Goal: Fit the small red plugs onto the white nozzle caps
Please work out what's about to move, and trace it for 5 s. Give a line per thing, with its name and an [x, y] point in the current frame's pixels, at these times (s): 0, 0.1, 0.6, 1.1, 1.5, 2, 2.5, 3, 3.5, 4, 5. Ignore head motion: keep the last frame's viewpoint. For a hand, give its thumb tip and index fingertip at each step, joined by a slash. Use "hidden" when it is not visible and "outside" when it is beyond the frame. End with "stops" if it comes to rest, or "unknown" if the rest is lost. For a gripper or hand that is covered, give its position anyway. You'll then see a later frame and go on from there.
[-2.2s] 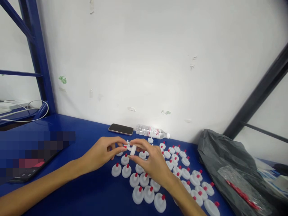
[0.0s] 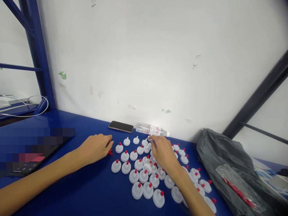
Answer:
white nozzle cap: hidden hidden hidden [154, 135] [151, 139] [146, 141] [136, 150] [135, 151] [134, 151] [133, 152] [139, 147]
small red plug: hidden hidden hidden hidden hidden [121, 138] [127, 151] [127, 150] [125, 147] [127, 146] [130, 142]
left hand: [112, 141]/[107, 148] [111, 142]/[106, 149] [109, 144]/[107, 150] [107, 149]/[106, 151] [105, 149]/[105, 150] [122, 138]/[119, 140] [127, 151]/[126, 152] [128, 151]/[126, 153] [128, 149]/[125, 149] [123, 149]/[118, 159] [122, 141]/[118, 155]
right hand: [152, 141]/[148, 139] [152, 143]/[149, 141] [152, 145]/[151, 142] [154, 138]/[151, 138] [150, 138]/[148, 136] [139, 143]/[144, 136] [128, 158]/[131, 144] [127, 157]/[130, 146] [131, 154]/[127, 145] [128, 155]/[125, 143] [136, 146]/[132, 141]

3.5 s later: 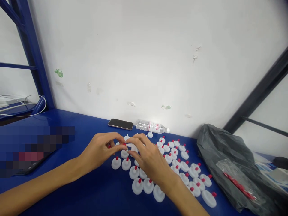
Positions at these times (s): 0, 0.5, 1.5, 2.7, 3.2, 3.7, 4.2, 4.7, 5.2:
white nozzle cap: [133, 148] [131, 148] [137, 143] hidden hidden hidden hidden hidden hidden
small red plug: [125, 144] [126, 142] [129, 139] hidden hidden hidden hidden hidden hidden
white nozzle cap: [150, 135] [150, 135] [150, 135] [150, 135] [150, 134] [156, 129] [136, 143] [129, 149] [132, 148]
left hand: [127, 146]/[124, 146] [122, 145]/[118, 155] [121, 138]/[117, 152] [110, 144]/[111, 147] [109, 144]/[110, 148] [117, 135]/[115, 139] [124, 140]/[125, 140] [123, 143]/[125, 145] [124, 144]/[126, 145]
right hand: [130, 151]/[126, 142] [127, 152]/[124, 140] [135, 143]/[131, 137] [152, 136]/[150, 138] [149, 131]/[147, 137] [154, 129]/[154, 127] [135, 146]/[131, 139] [127, 152]/[123, 144] [131, 150]/[124, 143]

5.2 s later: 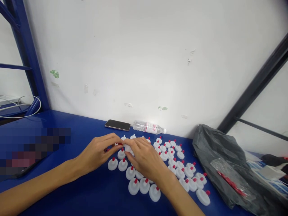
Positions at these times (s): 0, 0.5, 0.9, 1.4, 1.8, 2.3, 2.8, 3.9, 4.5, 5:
white nozzle cap: [128, 149] [128, 147] [130, 149] [127, 151] [123, 151] [122, 153] [118, 130] [110, 140] stops
small red plug: [122, 144] [123, 146] [121, 147] [121, 149] [118, 142] [116, 136] [113, 130] [109, 135] stops
white nozzle cap: [142, 139] [142, 139] [142, 139] [142, 139] [142, 139] [142, 139] [142, 139] [146, 130] [145, 133] [130, 144]
left hand: [121, 145]/[123, 146] [121, 145]/[124, 145] [120, 147]/[120, 149] [119, 148]/[117, 155] [117, 150]/[114, 158] [116, 152]/[115, 160] [113, 131]/[117, 128] [108, 148]/[105, 152] [115, 139]/[117, 140] [123, 139]/[121, 141]
right hand: [127, 151]/[121, 144] [122, 153]/[123, 138] [125, 155]/[123, 140] [123, 154]/[122, 142] [123, 153]/[121, 143] [120, 155]/[119, 149] [144, 136]/[140, 132] [144, 135]/[143, 127] [145, 135]/[141, 132] [131, 149]/[126, 139]

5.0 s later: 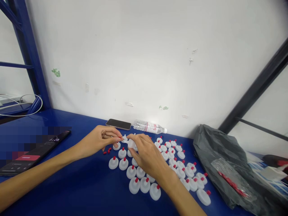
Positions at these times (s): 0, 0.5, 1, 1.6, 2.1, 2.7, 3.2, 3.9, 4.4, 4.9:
white nozzle cap: [131, 143] [131, 147] [127, 146] [127, 146] [125, 148] [122, 146] hidden hidden hidden hidden
white nozzle cap: hidden hidden hidden hidden hidden hidden hidden [142, 141] [144, 138] [135, 144]
left hand: [124, 138]/[122, 140] [126, 143]/[124, 145] [125, 144]/[125, 143] [119, 145]/[114, 153] [119, 144]/[117, 153] [118, 142]/[114, 151] [107, 136]/[98, 144] [114, 142]/[109, 147] [114, 144]/[110, 148] [123, 139]/[122, 139]
right hand: [132, 148]/[127, 138] [129, 150]/[124, 141] [128, 150]/[122, 142] [126, 152]/[122, 139] [124, 153]/[121, 136] [120, 152]/[117, 134] [146, 139]/[142, 138] [146, 140]/[143, 141] [143, 139]/[141, 136] [129, 149]/[133, 138]

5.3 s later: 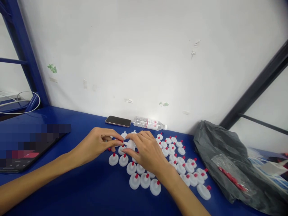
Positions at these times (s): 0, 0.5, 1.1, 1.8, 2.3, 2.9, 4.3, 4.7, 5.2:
white nozzle cap: [131, 145] [131, 144] [130, 143] [128, 147] [146, 131] [143, 138] hidden hidden hidden
small red plug: [122, 142] [122, 143] [122, 142] [133, 135] [140, 130] [144, 136] hidden hidden hidden
white nozzle cap: [134, 133] [134, 133] [134, 133] [134, 133] [134, 133] [134, 133] [129, 142] [128, 140] [126, 137]
left hand: [124, 141]/[123, 143] [124, 145]/[122, 145] [119, 143]/[121, 146] [120, 143]/[115, 152] [117, 138]/[109, 146] [107, 149]/[107, 152] [116, 138]/[119, 138] [118, 139]/[121, 141] [116, 138]/[123, 136]
right hand: [122, 150]/[126, 139] [124, 150]/[125, 140] [126, 147]/[125, 136] [125, 150]/[123, 138] [143, 132]/[141, 130] [145, 137]/[144, 137] [128, 145]/[125, 143] [122, 148]/[122, 148] [122, 144]/[125, 129]

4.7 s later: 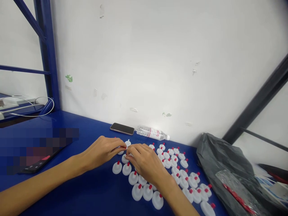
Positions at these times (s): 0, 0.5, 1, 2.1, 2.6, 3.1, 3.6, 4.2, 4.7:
white nozzle cap: [133, 149] [133, 146] [132, 149] [128, 154] [144, 141] [143, 143] hidden hidden hidden
small red plug: [126, 149] [125, 145] hidden hidden [138, 138] [144, 139] hidden hidden hidden
white nozzle cap: [128, 143] [128, 143] [128, 143] [128, 143] [128, 143] [128, 143] [128, 143] [137, 145] [134, 151]
small red plug: hidden hidden hidden hidden hidden hidden hidden [125, 144] [129, 148]
left hand: [123, 147]/[126, 149] [122, 146]/[128, 144] [124, 147]/[123, 151] [123, 148]/[115, 161] [121, 144]/[113, 151] [109, 155]/[108, 157] [114, 149]/[113, 152] [124, 145]/[126, 147] [129, 148]/[130, 150]
right hand: [127, 156]/[127, 156] [128, 152]/[131, 137] [127, 154]/[131, 147] [119, 162]/[127, 152] [140, 142]/[140, 142] [143, 141]/[142, 141] [134, 140]/[134, 137] [135, 145]/[133, 144] [129, 156]/[130, 146]

